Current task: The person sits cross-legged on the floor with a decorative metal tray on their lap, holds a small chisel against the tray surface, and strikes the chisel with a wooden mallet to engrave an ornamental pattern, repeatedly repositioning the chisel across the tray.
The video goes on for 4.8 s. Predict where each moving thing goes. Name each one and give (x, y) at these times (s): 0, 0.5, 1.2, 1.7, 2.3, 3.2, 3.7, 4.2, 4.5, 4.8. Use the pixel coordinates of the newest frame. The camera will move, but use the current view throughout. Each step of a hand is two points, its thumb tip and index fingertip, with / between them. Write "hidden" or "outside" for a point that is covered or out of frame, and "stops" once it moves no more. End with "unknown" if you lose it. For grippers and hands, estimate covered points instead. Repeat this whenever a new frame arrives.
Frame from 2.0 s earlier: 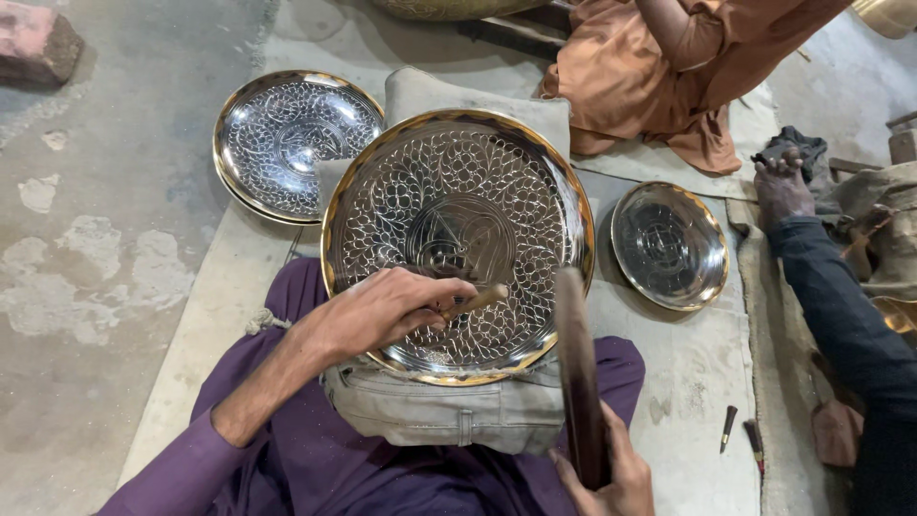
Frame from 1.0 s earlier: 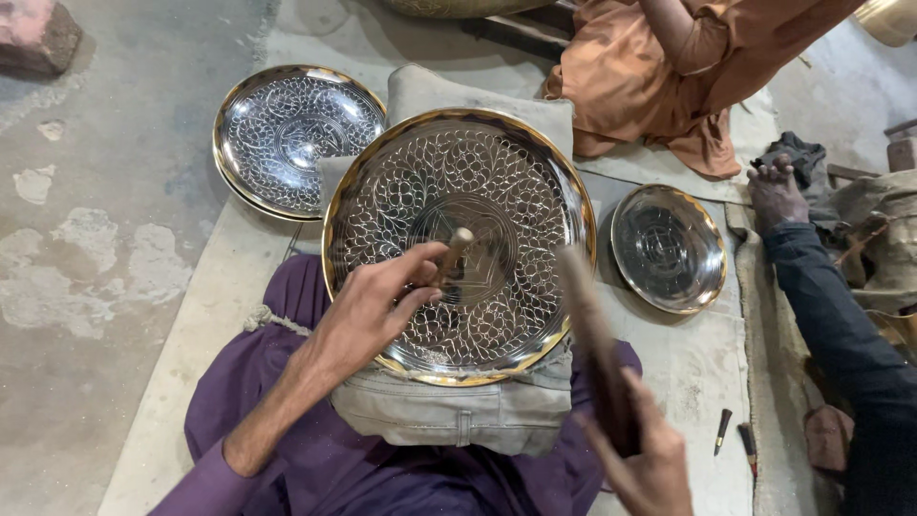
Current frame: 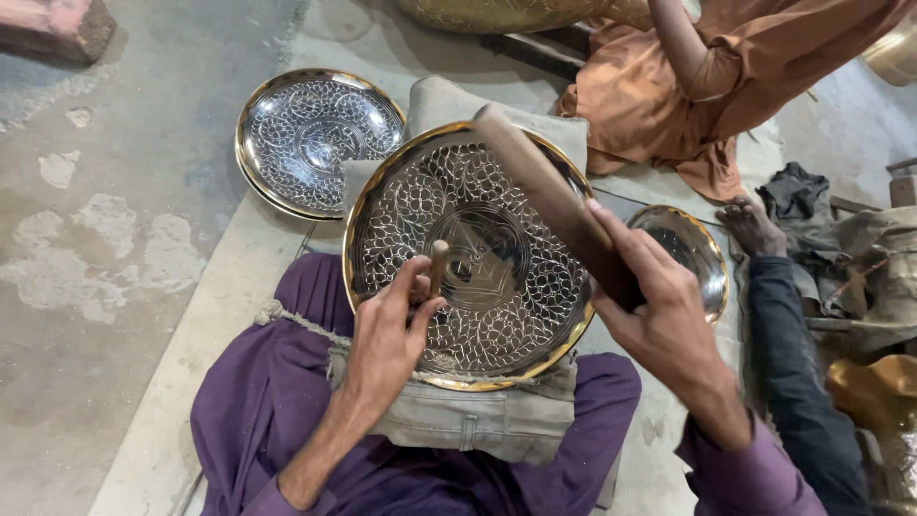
small chisel: (437, 271) (423, 269) (433, 266) (431, 269) (231, 283) (216, 178) (69, 173) (283, 103) (320, 214) (299, 330)
wooden mallet stick: (563, 211) (521, 216) (584, 252) (582, 261) (694, 333) (619, 381) (589, 400) (581, 443) (575, 450) (583, 431)
thin grey rope: (301, 321) (301, 321) (301, 321) (301, 321) (328, 335) (356, 335) (459, 379) stops
left hand: (442, 301)/(431, 261) (434, 294)/(420, 261) (436, 298)/(430, 251) (437, 300)/(429, 264) (255, 283)/(256, 286) (212, 198)/(240, 152) (76, 190)/(95, 170) (264, 108)/(284, 95) (299, 212)/(333, 200) (309, 337)/(326, 321)
right hand: (594, 288)/(590, 207) (584, 270)/(547, 194) (606, 274)/(558, 214) (591, 278)/(555, 211) (658, 381)/(688, 359) (580, 421)/(603, 415) (571, 400)/(599, 397) (564, 448)/(601, 439) (592, 454)/(601, 442) (583, 435)/(590, 426)

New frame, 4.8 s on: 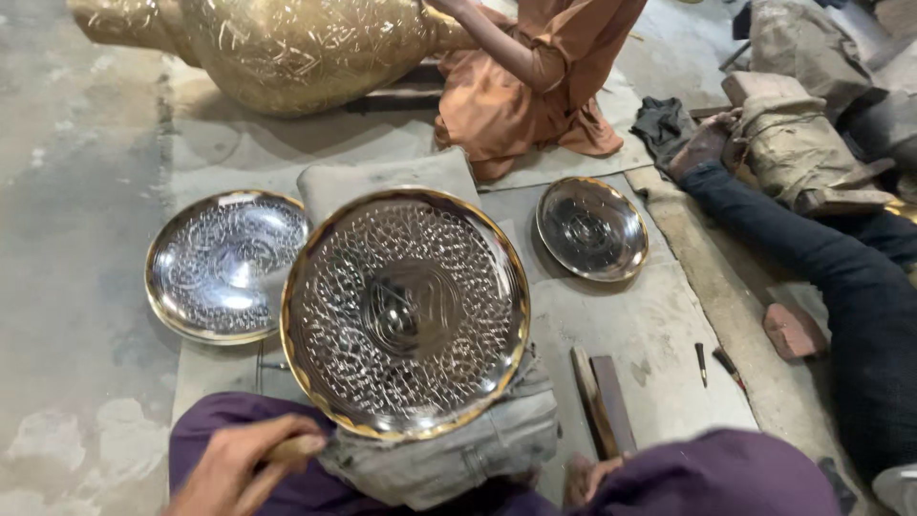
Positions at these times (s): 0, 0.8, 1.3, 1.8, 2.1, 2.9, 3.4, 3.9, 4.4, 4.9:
small chisel: (291, 449) (303, 412) (265, 399) (291, 420) (308, 438) hidden hidden (361, 266) (412, 245) (429, 243)
thin grey rope: (453, 422) (453, 422) (479, 413) (530, 366) (483, 392) (504, 384) (499, 398) (499, 398) (492, 399) (491, 405)
left hand: (304, 450)/(313, 427) (322, 398)/(319, 403) (285, 377)/(297, 381) (316, 401)/(318, 414) (330, 431)/(328, 429) unknown
right hand: (595, 408)/(597, 397) (607, 363)/(603, 340) (545, 360)/(531, 347) (605, 292)/(598, 294) (588, 311)/(583, 303) (574, 307)/(562, 305) (538, 336)/(530, 331) (510, 278)/(506, 264) (572, 369)/(562, 359) (603, 431)/(608, 433)

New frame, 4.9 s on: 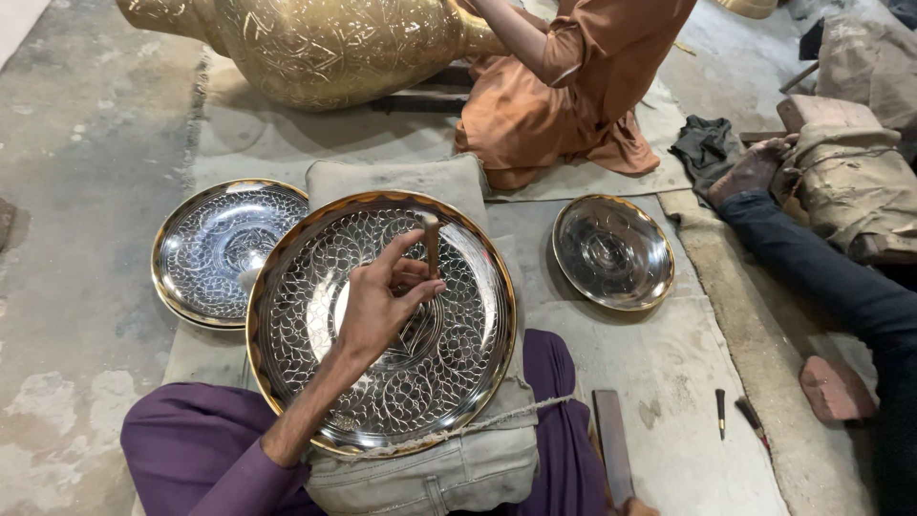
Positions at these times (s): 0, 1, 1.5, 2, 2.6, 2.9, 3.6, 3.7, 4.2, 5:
small chisel: (433, 249) (438, 257) (438, 262) (442, 264) (446, 266) (447, 264) (454, 274) (453, 275) (462, 279) (492, 336)
wooden mallet stick: hidden (586, 212) (555, 230) (553, 229) (531, 193) (545, 236) (535, 235) (549, 212) (564, 217) (604, 402)
left hand: (435, 280)/(427, 232) (442, 284)/(435, 243) (442, 283)/(436, 247) (443, 287)/(440, 249) (443, 292)/(442, 253) (445, 295)/(444, 253) (446, 304)/(453, 261) (446, 304)/(454, 262) (451, 309)/(464, 266) (464, 330)/(498, 326)
right hand: (602, 467)/(609, 469) (604, 291)/(617, 230) (562, 244)/(537, 182) (568, 248)/(533, 185) (586, 261)/(560, 192) (582, 268)/(550, 200) (599, 282)/(574, 209) (599, 285)/(571, 208) (597, 290)/(574, 225) (574, 377)/(588, 363)

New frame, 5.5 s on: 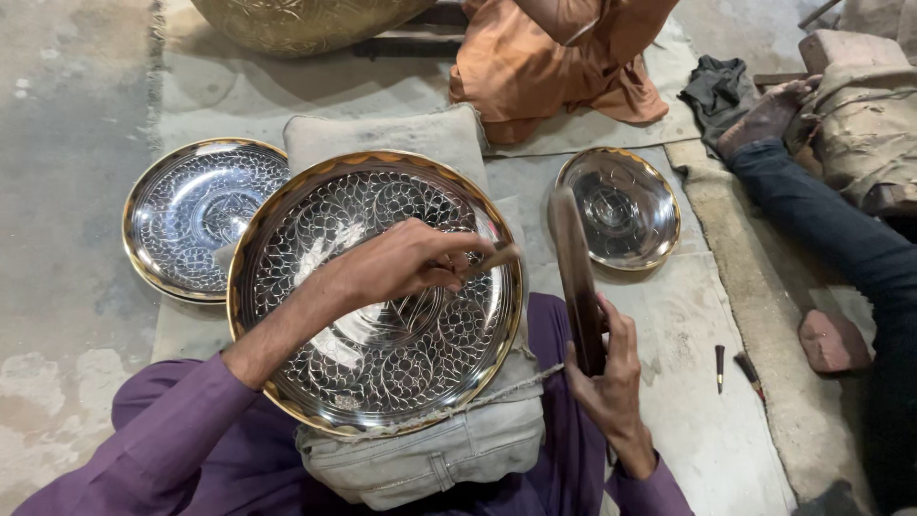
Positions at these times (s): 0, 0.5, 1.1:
small chisel: (489, 262) (497, 289) (476, 250)
wooden mallet stick: (577, 284) (597, 324) (553, 247)
left hand: (460, 283)/(494, 256) (464, 294)/(498, 280) (453, 280)/(476, 239)
right hand: (570, 343)/(599, 302) (569, 346)/(594, 323) (596, 294)/(599, 236)

